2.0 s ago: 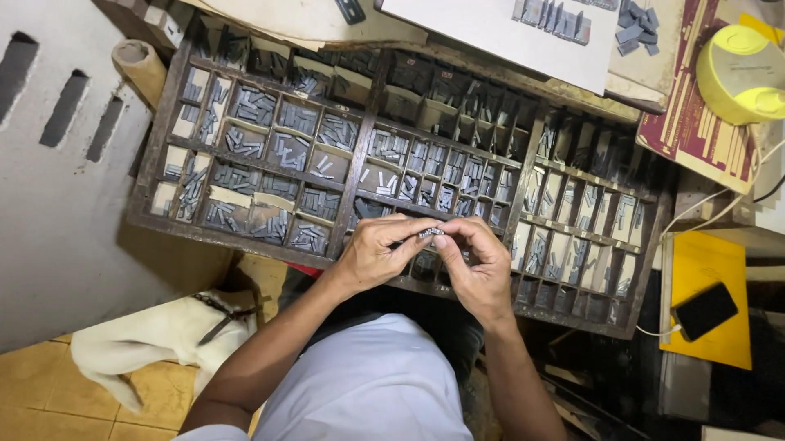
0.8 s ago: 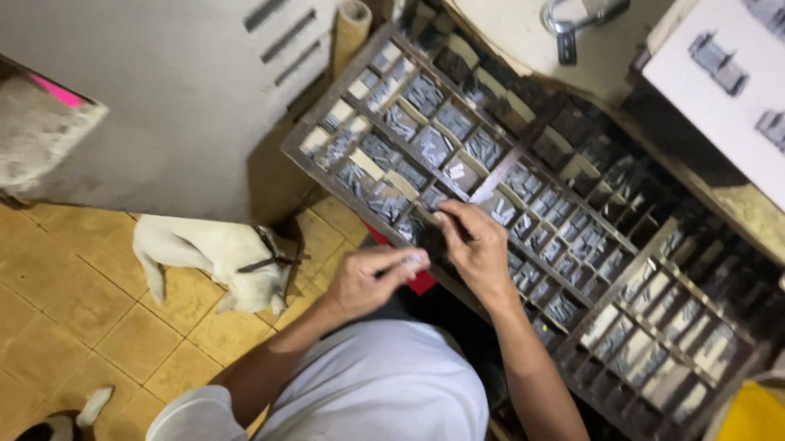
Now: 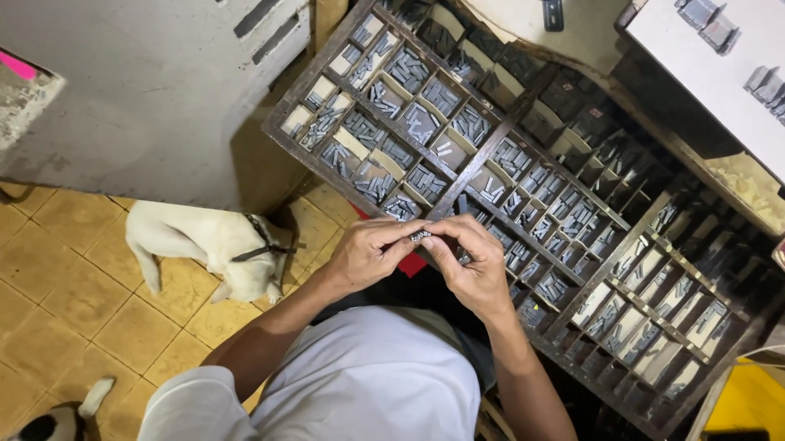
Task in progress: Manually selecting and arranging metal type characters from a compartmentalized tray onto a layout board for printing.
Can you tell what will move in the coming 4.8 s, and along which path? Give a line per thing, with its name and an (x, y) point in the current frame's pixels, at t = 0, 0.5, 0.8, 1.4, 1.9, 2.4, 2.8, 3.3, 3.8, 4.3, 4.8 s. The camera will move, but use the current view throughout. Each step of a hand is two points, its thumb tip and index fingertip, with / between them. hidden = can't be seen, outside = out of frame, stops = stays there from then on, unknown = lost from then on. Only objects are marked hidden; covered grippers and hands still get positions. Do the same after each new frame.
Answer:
small bunch of metal type: (418, 235) (431, 232) (412, 240) (465, 274) (460, 270) (479, 253) (483, 255) (473, 248) (483, 250) (484, 251) (498, 257)
left hand: (417, 235)/(428, 220) (424, 236)/(434, 223) (423, 248)/(429, 241) (476, 284)/(482, 286) (464, 280)/(472, 272) (476, 254)/(497, 246) (477, 257)/(496, 251) (471, 249)/(489, 243) (476, 251)/(497, 241) (478, 255)/(499, 242) (484, 260)/(502, 249)
right hand: (423, 236)/(425, 226) (445, 232)/(444, 229) (594, 284)/(591, 278) (663, 314)/(674, 307) (593, 295)/(634, 290) (534, 216)/(535, 207) (534, 223)/(533, 218) (515, 207)/(514, 208) (485, 255)/(491, 238) (486, 254)/(493, 246) (517, 266)/(518, 262)

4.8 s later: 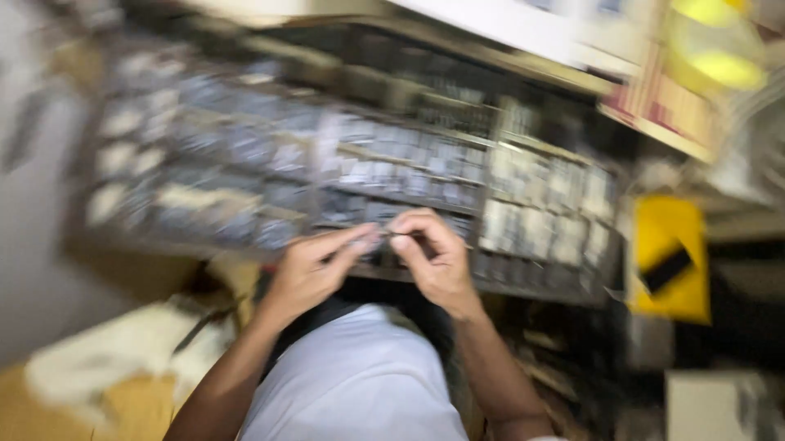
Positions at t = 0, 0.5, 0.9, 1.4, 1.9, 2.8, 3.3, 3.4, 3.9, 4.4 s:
small bunch of metal type: (374, 236) (361, 240) (352, 230) (357, 232) (408, 244) (412, 239) (384, 237) (384, 236) (391, 237) (385, 243)
left hand: (364, 245)/(374, 227) (370, 248)/(375, 223) (366, 240)/(369, 219) (369, 239)/(376, 227) (404, 247)/(420, 234) (404, 248)/(416, 231) (392, 245)/(399, 228) (391, 245)/(398, 226) (393, 240)/(405, 226) (385, 244)/(399, 227)
right hand: (395, 236)/(395, 231) (578, 251)/(579, 245) (571, 261)/(598, 251) (551, 251)/(554, 246) (430, 252)/(432, 238) (421, 235)/(421, 230) (522, 185)/(518, 180) (559, 184)/(552, 182) (428, 231)/(428, 222) (392, 243)/(390, 236)

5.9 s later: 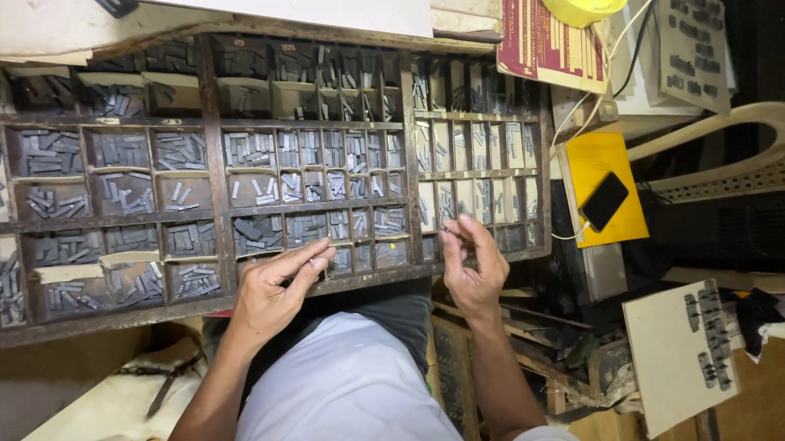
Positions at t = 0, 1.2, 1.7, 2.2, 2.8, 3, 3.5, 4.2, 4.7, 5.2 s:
white cardboard layout board: (307, 12) (307, 12) (307, 12) (307, 12) (307, 12) outside outside outside outside (297, 28)
left hand: (324, 262)/(331, 244) (309, 261)/(315, 242) (292, 289)/(299, 266) (262, 275)/(262, 247) (112, 36)/outside outside outside (274, 84)/(278, 71) (248, 58)/(251, 30) (173, 123)/(189, 101)
right hand: (446, 233)/(459, 217) (333, 254)/(325, 246) (318, 230)/(311, 219) (326, 192)/(317, 176) (397, 76)/(408, 36) (410, 71)/(404, 39) (396, 58)/(401, 33) outside outside outside

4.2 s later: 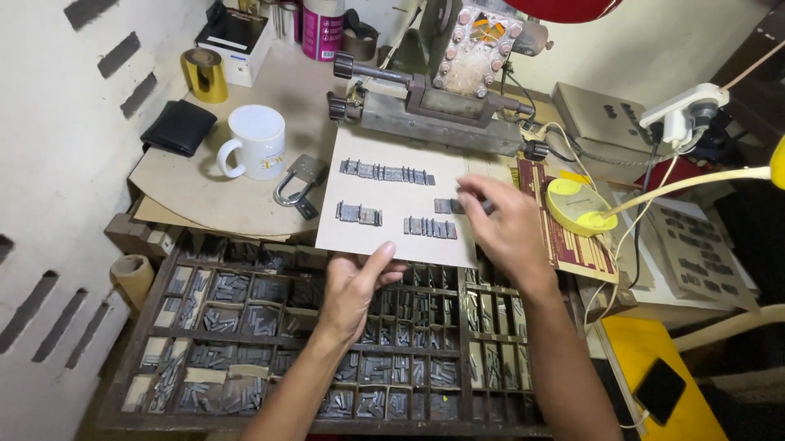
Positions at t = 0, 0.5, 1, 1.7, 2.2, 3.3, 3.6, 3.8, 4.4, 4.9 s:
white cardboard layout board: (399, 196) (395, 203) (391, 222) (414, 292) (622, 407) outside outside outside outside outside
long row of metal type: (386, 173) (374, 175) (374, 203) (373, 246) (588, 378) outside outside outside outside outside
left hand: (390, 256)/(390, 249) (390, 243)/(389, 229) (322, 273)/(333, 261) (377, 377)/(377, 361) outside outside outside outside outside outside
right hand: (460, 200)/(456, 186) (448, 176)/(443, 160) (500, 207)/(497, 208) (605, 424)/(600, 403) outside outside outside outside outside outside

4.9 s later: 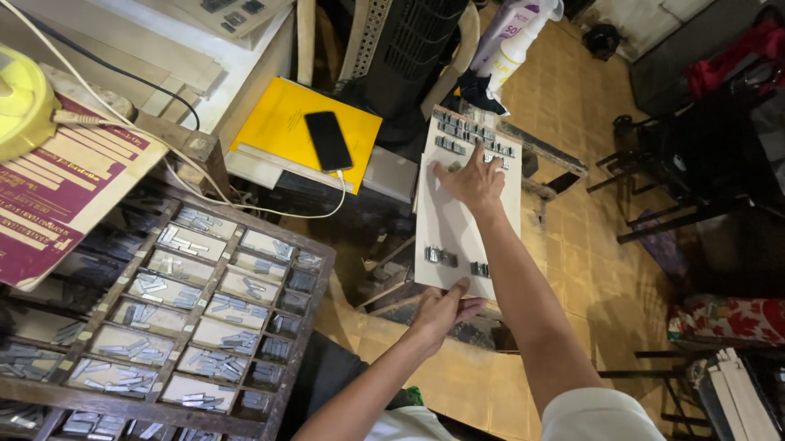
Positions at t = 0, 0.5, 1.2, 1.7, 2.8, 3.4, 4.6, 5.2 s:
left hand: (466, 284)/(465, 288) (462, 284)/(460, 287) (444, 284)/(440, 281) (423, 273)/(405, 249) (436, 163)/(457, 150) (457, 174)/(455, 152) (454, 175)/(446, 154) (457, 166)/(443, 149)
right hand: (431, 161)/(483, 144) (468, 150)/(495, 148) (482, 184)/(476, 162) (485, 182)/(483, 164) (481, 187)/(483, 160) (478, 184)/(479, 161) (465, 176)/(475, 166) (475, 165)/(483, 158)

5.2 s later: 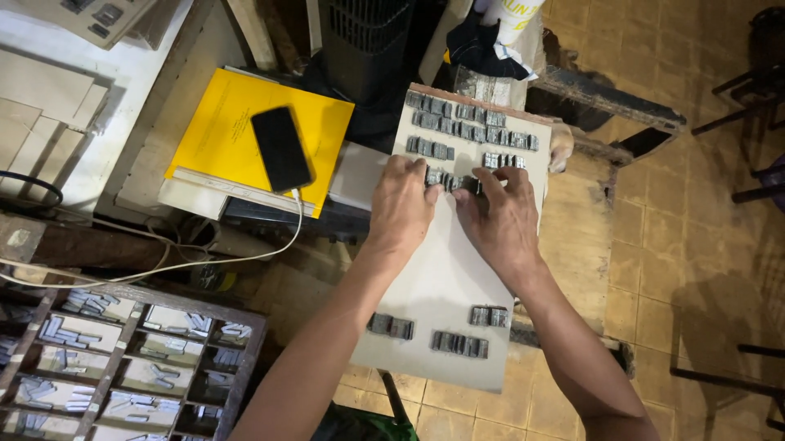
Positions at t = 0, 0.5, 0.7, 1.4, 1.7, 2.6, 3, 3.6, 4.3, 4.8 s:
white cardboard layout board: (439, 279) (439, 279) (439, 279) (439, 279) (436, 280) (426, 313) (377, 351) outside outside hidden
left hand: (439, 187)/(421, 162) (439, 175)/(423, 147) (437, 175)/(423, 144) (431, 196)/(422, 189) (419, 202)/(431, 187) (370, 224)/(363, 201) (290, 346)/(298, 316) outside unknown
right hand: (460, 191)/(476, 175) (460, 181)/(481, 158) (461, 180)/(482, 156) (535, 334)/(519, 351) (484, 366)/(462, 348) (487, 388)/(454, 379) (456, 405)/(441, 393) outside outside/(234, 436) (449, 275)/(447, 270)

